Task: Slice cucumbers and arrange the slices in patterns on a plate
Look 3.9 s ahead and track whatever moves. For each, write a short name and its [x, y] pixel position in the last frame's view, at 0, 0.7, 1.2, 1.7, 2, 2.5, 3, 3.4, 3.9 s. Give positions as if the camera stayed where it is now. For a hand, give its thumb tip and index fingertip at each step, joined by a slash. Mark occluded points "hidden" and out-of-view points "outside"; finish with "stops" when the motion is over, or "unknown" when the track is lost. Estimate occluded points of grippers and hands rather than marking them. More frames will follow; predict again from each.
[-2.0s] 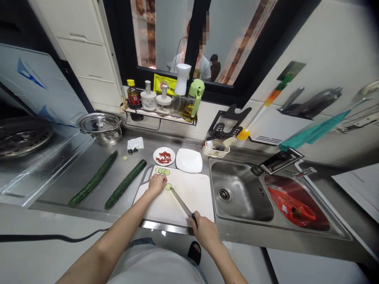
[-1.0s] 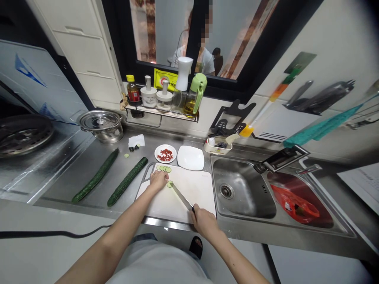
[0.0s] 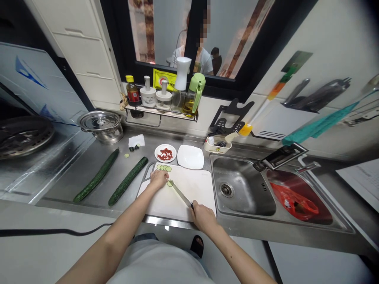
black-handled kitchen knife: [184, 199] [185, 195] [184, 195] [185, 196] [186, 196] [188, 201] [194, 194] stops
left hand: [167, 179]/[168, 178] [167, 180]/[168, 178] [167, 180]/[167, 178] [167, 180]/[167, 178] [166, 179]/[167, 177] [165, 179]/[167, 178] [166, 179]/[168, 178] [169, 181]/[168, 180] [163, 187]/[163, 186]
right hand: [191, 208]/[193, 208] [193, 203]/[195, 203] [194, 204]/[195, 203] [194, 204]/[194, 203] [195, 206]/[196, 205] [200, 214]/[200, 214] [195, 205]/[195, 210] stops

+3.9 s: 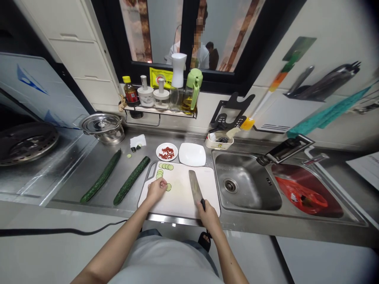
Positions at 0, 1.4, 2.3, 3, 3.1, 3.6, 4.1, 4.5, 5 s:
black-handled kitchen knife: [197, 192] [197, 190] [196, 189] [190, 199] stops
round cucumber slice: [171, 167] [171, 167] [173, 182] stops
left hand: [166, 186]/[166, 185] [169, 169]/[169, 165] [170, 180]/[172, 178] stops
right hand: [199, 201]/[200, 205] [201, 199]/[201, 204] [199, 200]/[199, 200] [198, 210]/[199, 213] [198, 211]/[199, 214] [198, 212]/[200, 213] [197, 209]/[199, 210] stops

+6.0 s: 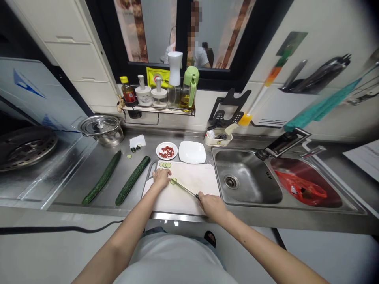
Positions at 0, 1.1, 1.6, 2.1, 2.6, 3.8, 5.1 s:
black-handled kitchen knife: [188, 191] [195, 194] [202, 186] [198, 187] stops
round cucumber slice: [174, 181] [174, 181] [174, 180] [174, 180] [162, 183] hidden hidden
round cucumber slice: [168, 165] [168, 165] [168, 165] [168, 165] [168, 165] [168, 165] [174, 178]
left hand: [170, 178]/[170, 175] [169, 178]/[171, 175] [173, 179]/[172, 179] [172, 179]/[172, 179] [159, 182]/[159, 182] [166, 168]/[166, 164] [170, 177]/[172, 174]
right hand: [200, 199]/[201, 198] [208, 205]/[209, 204] [206, 199]/[207, 202] stops

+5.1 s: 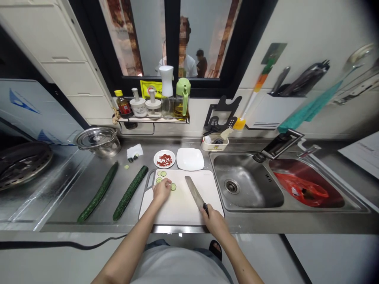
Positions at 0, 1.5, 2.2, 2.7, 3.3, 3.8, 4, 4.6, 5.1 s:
black-handled kitchen knife: [197, 196] [191, 205] [191, 205] [190, 203] [188, 201] [190, 204] [190, 203] [188, 201] [188, 199]
right hand: [203, 208]/[205, 210] [203, 218]/[205, 218] [203, 218]/[204, 217] [202, 215]/[204, 213] [200, 212]/[201, 211] [203, 216]/[204, 215] [202, 215]/[204, 214] [199, 211]/[200, 210] [200, 208]/[201, 206]

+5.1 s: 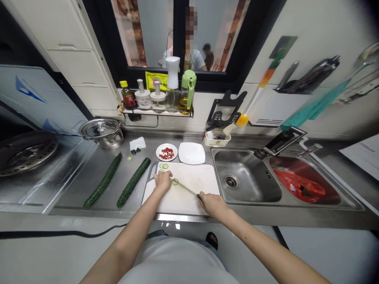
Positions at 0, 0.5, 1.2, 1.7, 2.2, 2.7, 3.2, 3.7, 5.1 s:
black-handled kitchen knife: [189, 190] [191, 193] [191, 193] [201, 185] [205, 184] [203, 185] [202, 186] [201, 184] [199, 187]
round cucumber slice: [175, 181] [175, 181] [175, 181] [175, 181] [176, 181] [176, 183] [160, 188] [160, 186] hidden
round cucumber slice: [165, 166] [165, 166] [165, 166] [165, 166] [165, 166] [165, 166] [165, 166] [165, 166] [175, 178]
left hand: [171, 178]/[172, 176] [171, 178]/[172, 177] [171, 179]/[172, 177] [170, 179]/[172, 177] [174, 181]/[175, 180] [173, 182]/[174, 182] [159, 186]/[158, 186] [157, 183]/[159, 181] [172, 179]/[173, 178]
right hand: [201, 199]/[202, 198] [202, 204]/[204, 202] [203, 205]/[204, 204] [205, 199]/[205, 202] [208, 197]/[208, 201] [206, 198]/[206, 202] [204, 198]/[205, 202] [205, 198]/[206, 202] [202, 200]/[204, 206]

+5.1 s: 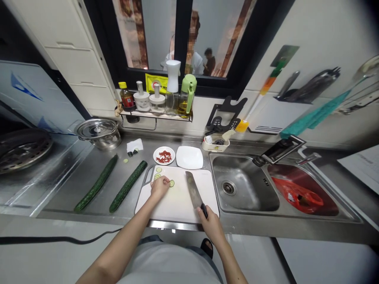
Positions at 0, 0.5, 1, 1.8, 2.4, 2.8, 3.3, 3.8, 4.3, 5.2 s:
black-handled kitchen knife: [195, 193] [194, 194] [193, 200] [188, 204] [187, 204] [185, 202] [185, 200] [185, 201] [184, 201] [186, 195]
right hand: [198, 208]/[200, 213] [198, 209]/[199, 214] [201, 214]/[203, 218] [198, 217]/[201, 219] [197, 218]/[199, 218] [196, 215]/[197, 214] [194, 212]/[196, 213] [194, 213]/[196, 213] [193, 211]/[195, 212] [196, 205]/[198, 203]

